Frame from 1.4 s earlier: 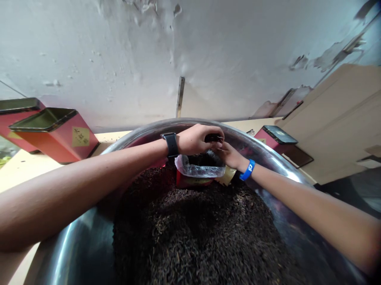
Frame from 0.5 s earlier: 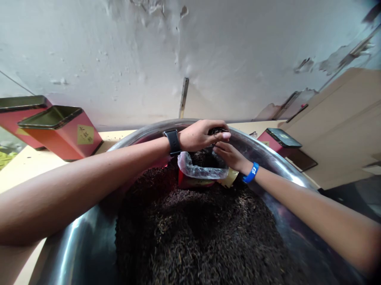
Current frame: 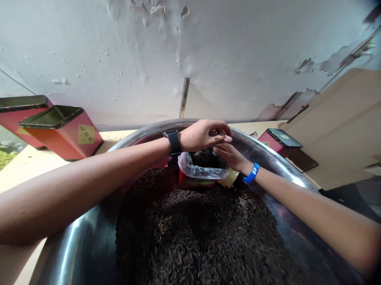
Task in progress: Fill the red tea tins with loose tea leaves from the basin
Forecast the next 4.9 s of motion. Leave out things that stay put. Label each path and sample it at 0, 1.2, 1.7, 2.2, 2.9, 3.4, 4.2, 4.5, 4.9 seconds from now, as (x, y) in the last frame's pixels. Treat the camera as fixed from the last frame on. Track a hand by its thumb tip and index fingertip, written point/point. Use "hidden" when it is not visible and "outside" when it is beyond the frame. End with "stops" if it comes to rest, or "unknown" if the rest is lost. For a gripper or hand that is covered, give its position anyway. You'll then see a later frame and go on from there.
left hand: (231, 138)/(232, 137) (232, 137)/(235, 138) (228, 135)/(231, 141) (233, 134)/(236, 133) (214, 139)/(230, 139) (218, 143)/(211, 144) (218, 229)/(226, 204) (216, 226)/(221, 198) (218, 243)/(221, 214)

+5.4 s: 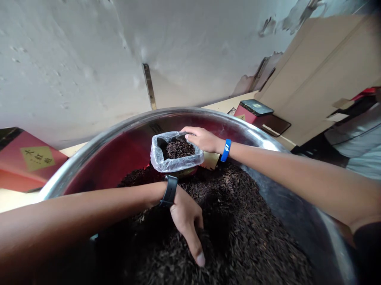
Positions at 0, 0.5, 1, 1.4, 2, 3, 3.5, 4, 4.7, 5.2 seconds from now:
handful of dark tea leaves: hidden hidden hidden hidden hidden hidden hidden hidden (214, 243) (224, 197)
left hand: (199, 271)/(197, 263) (207, 211)/(208, 212) (206, 215)/(201, 200) (207, 249)/(203, 227) (191, 196)/(191, 198) (210, 238)/(202, 228) unknown

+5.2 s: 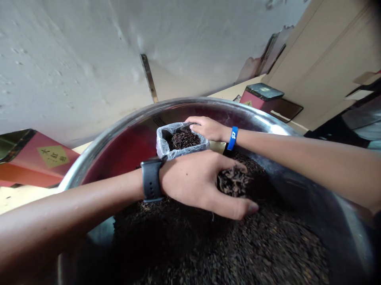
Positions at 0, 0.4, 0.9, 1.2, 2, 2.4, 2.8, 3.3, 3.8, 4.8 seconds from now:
handful of dark tea leaves: (233, 182) (191, 107) (176, 104) (178, 106) (181, 110) (182, 111) (180, 111) (177, 110) (176, 110) (180, 115)
left hand: (259, 214)/(245, 200) (220, 111)/(211, 120) (195, 104)/(189, 111) (194, 106)/(191, 113) (194, 116)/(194, 113) (196, 116)/(194, 116) (196, 113)/(192, 121) (194, 109)/(194, 120) (192, 104)/(198, 119) (196, 116)/(204, 120)

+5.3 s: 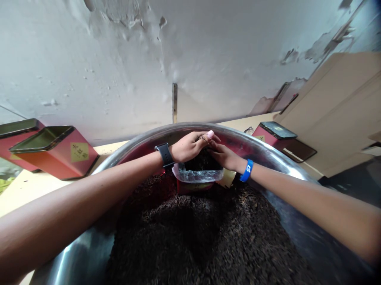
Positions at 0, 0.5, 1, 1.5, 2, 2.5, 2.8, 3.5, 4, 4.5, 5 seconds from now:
left hand: (216, 133)/(223, 144) (213, 143)/(217, 134) (221, 160)/(224, 147) (217, 141)/(219, 131) (204, 134)/(212, 132) (197, 143)/(197, 145) (195, 138)/(198, 145) (201, 141)/(196, 147) (201, 148)/(205, 148) (205, 151)/(207, 151) (202, 150)/(206, 150)
right hand: (206, 152)/(198, 148) (205, 151)/(198, 148) (205, 153)/(199, 150) (207, 149)/(201, 143) (201, 169)/(187, 163) (194, 181)/(188, 168) (202, 172)/(197, 171) (207, 160)/(206, 160) (209, 154)/(207, 154) stops

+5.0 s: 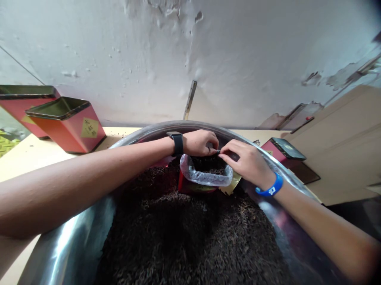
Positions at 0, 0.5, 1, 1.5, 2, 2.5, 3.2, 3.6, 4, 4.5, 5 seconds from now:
left hand: (214, 151)/(218, 152) (213, 155)/(217, 155) (223, 151)/(222, 151) (223, 150)/(220, 152) (220, 141)/(217, 144) (220, 146)/(222, 147) (218, 147)/(220, 149) (214, 154)/(214, 157) (212, 156)/(214, 159) (210, 156)/(212, 160) (209, 156)/(212, 160)
right hand: (223, 155)/(222, 155) (215, 159)/(210, 156) (228, 148)/(223, 147) (225, 148)/(222, 149) (229, 146)/(226, 147) (223, 154)/(219, 153) (231, 147)/(223, 142) (219, 185)/(206, 168) outside/(109, 232) (105, 240)/(116, 216) outside/(135, 252)

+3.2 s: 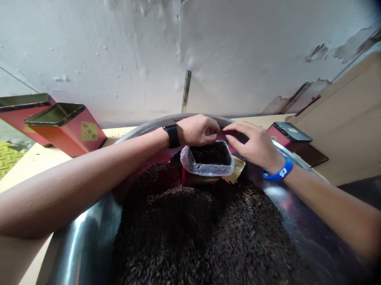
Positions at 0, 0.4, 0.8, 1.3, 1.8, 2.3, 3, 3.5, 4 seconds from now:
handful of dark tea leaves: hidden hidden hidden hidden (157, 245) (195, 248) (220, 252) (203, 143) (208, 155)
left hand: (216, 137)/(218, 139) (213, 145)/(214, 148) (211, 147)/(214, 150) (210, 147)/(212, 151) (208, 147)/(212, 152) (209, 144)/(214, 147) (206, 137)/(210, 139) (205, 126)/(202, 135) (205, 123)/(205, 131)
right hand: (230, 136)/(221, 132) (218, 175)/(203, 160) outside/(116, 228) (115, 235)/(124, 213) (142, 283)/(145, 244) (189, 276)/(183, 246) (213, 271)/(218, 254) (195, 145)/(195, 144) (213, 147)/(204, 148)

